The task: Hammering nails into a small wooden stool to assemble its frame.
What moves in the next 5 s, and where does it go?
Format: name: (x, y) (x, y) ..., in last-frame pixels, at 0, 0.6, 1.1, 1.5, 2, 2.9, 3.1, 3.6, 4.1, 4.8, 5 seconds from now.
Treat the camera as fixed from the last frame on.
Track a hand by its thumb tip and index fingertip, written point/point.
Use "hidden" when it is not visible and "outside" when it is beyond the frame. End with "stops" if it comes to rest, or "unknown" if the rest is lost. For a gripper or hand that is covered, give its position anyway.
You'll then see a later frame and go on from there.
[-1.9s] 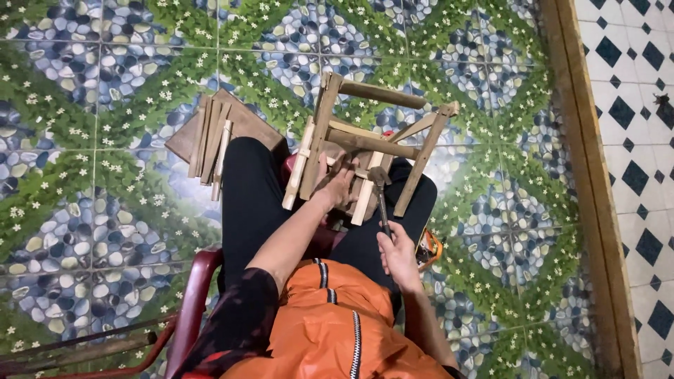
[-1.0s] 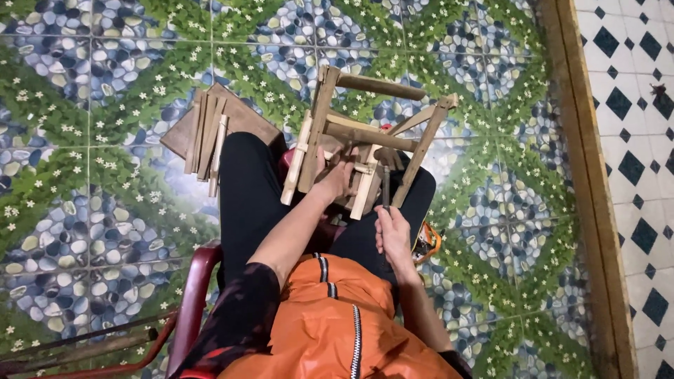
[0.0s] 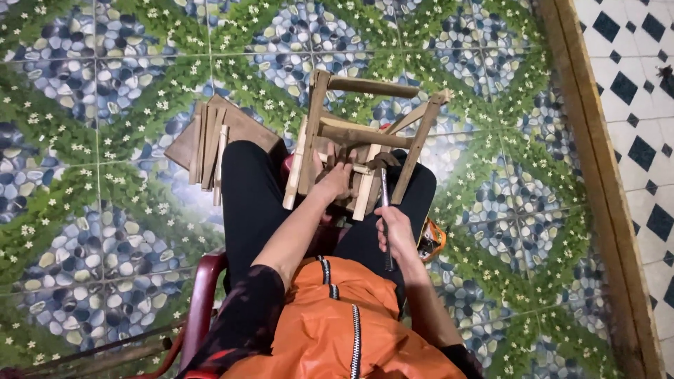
left hand: (354, 198)/(351, 157) (353, 222)/(367, 190) (360, 216)/(361, 165) (363, 211)/(358, 155) (364, 210)/(356, 154) (362, 203)/(354, 153) stops

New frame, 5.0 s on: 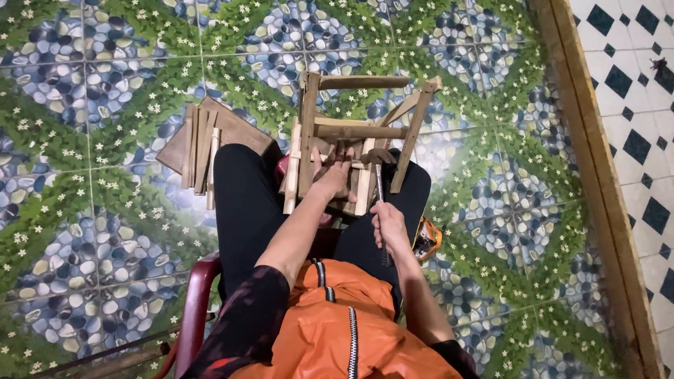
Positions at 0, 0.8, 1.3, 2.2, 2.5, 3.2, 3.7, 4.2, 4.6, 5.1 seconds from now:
claw hammer: (380, 198) (381, 199) (379, 201) (391, 190) (381, 196) (382, 195) (384, 198) (448, 189) (415, 172) (407, 170)
right hand: (380, 203)/(372, 212) (382, 203)/(372, 212) (380, 205)/(371, 214) (391, 200)/(381, 206) (380, 205)/(374, 213) (384, 203)/(377, 209) (384, 207)/(381, 210) (447, 193)/(443, 194) (415, 172)/(412, 176) (410, 171)/(407, 177)

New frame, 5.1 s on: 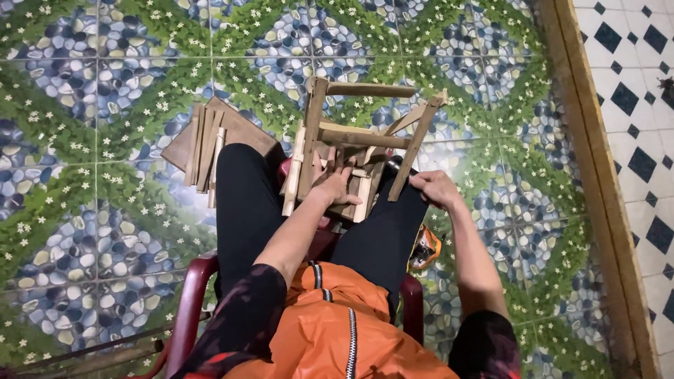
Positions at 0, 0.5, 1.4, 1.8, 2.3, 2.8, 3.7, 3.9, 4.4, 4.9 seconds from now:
claw hammer: (411, 177) (419, 174) (386, 214) (387, 223) (395, 210) (387, 208) (384, 202) (382, 207) (382, 207) (391, 202)
left hand: (363, 201)/(352, 160) (363, 201)/(353, 159) (365, 202)/(353, 159) (345, 181)/(355, 167) (362, 189)/(360, 176) (363, 190)/(359, 170) (362, 186)/(354, 161) (364, 188)/(355, 162) (370, 195)/(355, 158) (370, 194)/(356, 157)
right hand: (413, 178)/(410, 184) (421, 179)/(416, 184) (381, 231)/(385, 220) (381, 237)/(385, 226) (387, 225)/(392, 213) (380, 218)/(384, 205) (377, 218)/(384, 204) (376, 217)/(380, 204) (376, 216)/(379, 206) (386, 213)/(389, 202)

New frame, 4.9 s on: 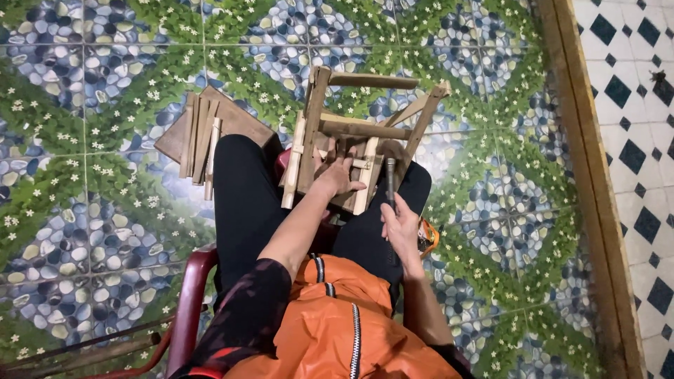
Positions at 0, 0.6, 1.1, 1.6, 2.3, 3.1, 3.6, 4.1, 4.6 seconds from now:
left hand: (368, 187)/(353, 149) (367, 187)/(351, 151) (366, 187)/(352, 152) (367, 189)/(353, 152) (369, 198)/(354, 154) (368, 195)/(354, 155) (370, 195)/(354, 155) (368, 204)/(355, 153) (365, 203)/(354, 154)
right hand: (384, 206)/(387, 195) (382, 209)/(384, 197) (388, 209)/(390, 196) (377, 211)/(377, 201) (382, 208)/(385, 196) (375, 210)/(374, 202) (382, 209)/(382, 198) (375, 213)/(374, 206) (381, 210)/(382, 200)

